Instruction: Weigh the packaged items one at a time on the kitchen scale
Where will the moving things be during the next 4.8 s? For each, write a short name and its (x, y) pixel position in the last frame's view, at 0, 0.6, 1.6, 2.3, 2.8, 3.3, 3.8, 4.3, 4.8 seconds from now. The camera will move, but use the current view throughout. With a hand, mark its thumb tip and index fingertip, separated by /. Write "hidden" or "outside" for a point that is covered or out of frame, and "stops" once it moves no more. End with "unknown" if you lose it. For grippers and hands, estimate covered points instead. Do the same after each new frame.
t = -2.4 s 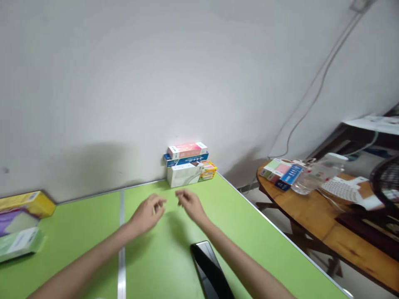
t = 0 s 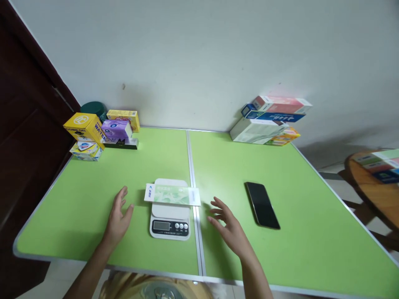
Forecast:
light green toothpaste box: (172, 195) (172, 191) (292, 89) (286, 94) stops
silver and black toothpaste box: (121, 145) (121, 145) (121, 145) (121, 145) (121, 145) (120, 143) (141, 158) (173, 195) (172, 195)
left hand: (131, 203)/(126, 188) (148, 196)/(148, 187) (280, 92)/(277, 84) (224, 160)/(229, 159) (155, 173)/(158, 165) (125, 156)/(124, 148) (123, 171)/(119, 159) (146, 209)/(146, 195) (145, 199)/(143, 180)
right hand: (209, 214)/(212, 197) (204, 195)/(197, 187) (341, 85)/(327, 90) (252, 159)/(245, 160) (168, 167)/(165, 170) (134, 149)/(135, 139) (155, 164)/(154, 156) (192, 206)/(188, 187) (204, 203)/(200, 195)

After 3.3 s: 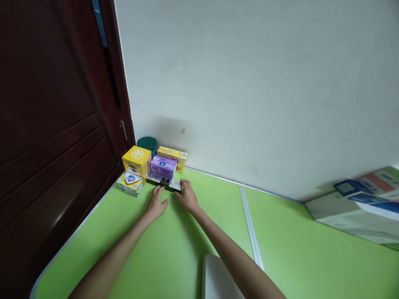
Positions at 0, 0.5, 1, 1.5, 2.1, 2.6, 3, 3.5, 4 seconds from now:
silver and black toothpaste box: (164, 184) (192, 218) outside outside outside outside outside outside outside
left hand: (165, 200)/(166, 188) (165, 225)/(162, 206) outside/(189, 277) (193, 291)/(190, 251) outside/(275, 290) outside outside (395, 262)/(392, 254) (211, 291)/(217, 280)
right hand: (176, 193)/(178, 180) (210, 232)/(208, 219) outside outside outside outside outside outside outside

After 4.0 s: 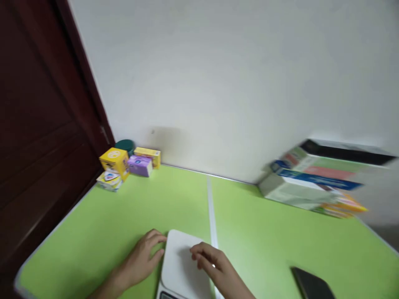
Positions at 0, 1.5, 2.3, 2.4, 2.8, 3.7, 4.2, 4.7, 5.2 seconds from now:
yellow and white soap box: (109, 178) (178, 258) (181, 260) (181, 260) (186, 262) (391, 260) (343, 196) (354, 194) (348, 193)
left hand: (161, 249)/(169, 242) (157, 293)/(156, 255) (155, 265)/(160, 238) (157, 265)/(164, 234) (170, 261)/(177, 235) (350, 270)/(353, 246) (316, 255)/(324, 246) (300, 249)/(305, 240) (208, 252)/(212, 239)
right hand: (193, 253)/(188, 258) (182, 296)/(195, 259) (214, 297)/(217, 265) (204, 294)/(206, 257) (202, 287)/(196, 250) outside (377, 208)/(365, 195) (370, 211)/(370, 196) (229, 278)/(215, 269)

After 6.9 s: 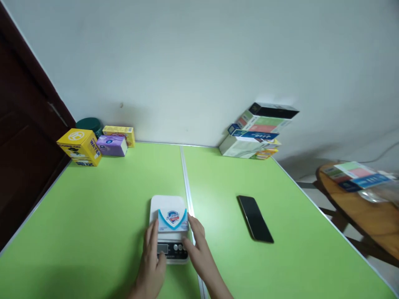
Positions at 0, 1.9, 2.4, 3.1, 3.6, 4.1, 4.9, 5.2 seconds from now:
blue and white soap box: (173, 219) (267, 157) (262, 158) stops
yellow cube box: (80, 146) (80, 146) (80, 146) (80, 146) (84, 148) (87, 165) (173, 198) (170, 199)
right hand: (184, 237)/(184, 214) (276, 158)/(275, 158) (263, 176)/(257, 174) (125, 190)/(123, 185) (89, 165)/(94, 152) (91, 185)/(91, 160) (192, 242)/(185, 198) (213, 235)/(215, 203)

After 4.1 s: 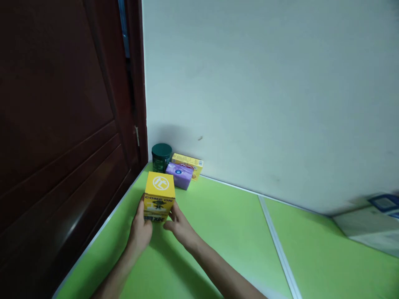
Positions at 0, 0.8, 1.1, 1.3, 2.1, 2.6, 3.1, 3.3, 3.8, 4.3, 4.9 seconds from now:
yellow cube box: (159, 196) outside outside outside outside outside outside outside outside stops
left hand: (150, 223)/(145, 198) outside outside/(213, 285) outside outside outside outside outside outside (196, 229)/(198, 209) (175, 188)/(169, 171)
right hand: (166, 229)/(164, 192) outside outside outside unknown

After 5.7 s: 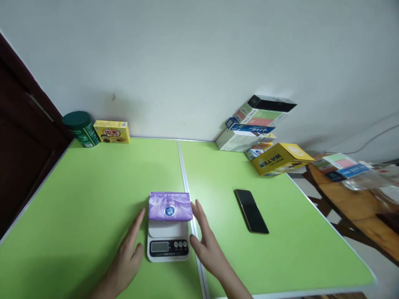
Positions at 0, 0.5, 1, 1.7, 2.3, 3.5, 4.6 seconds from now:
purple tissue pack: (170, 207) (170, 207) (217, 204) (294, 178) (285, 177) stops
flat yellow snack box: (112, 132) (112, 132) (112, 132) (112, 132) (112, 132) (117, 133) (168, 205)
left hand: (139, 240)/(140, 208) (124, 226)/(115, 199) (206, 229)/(197, 197) (292, 202)/(277, 174) (281, 201)/(273, 178) (113, 142)/(100, 134) (148, 229)/(130, 209)
right hand: (192, 235)/(197, 201) (208, 232)/(218, 204) (228, 227)/(238, 197) (306, 176)/(304, 174) (317, 195)/(318, 184) (124, 139)/(126, 130) (191, 219)/(196, 188)

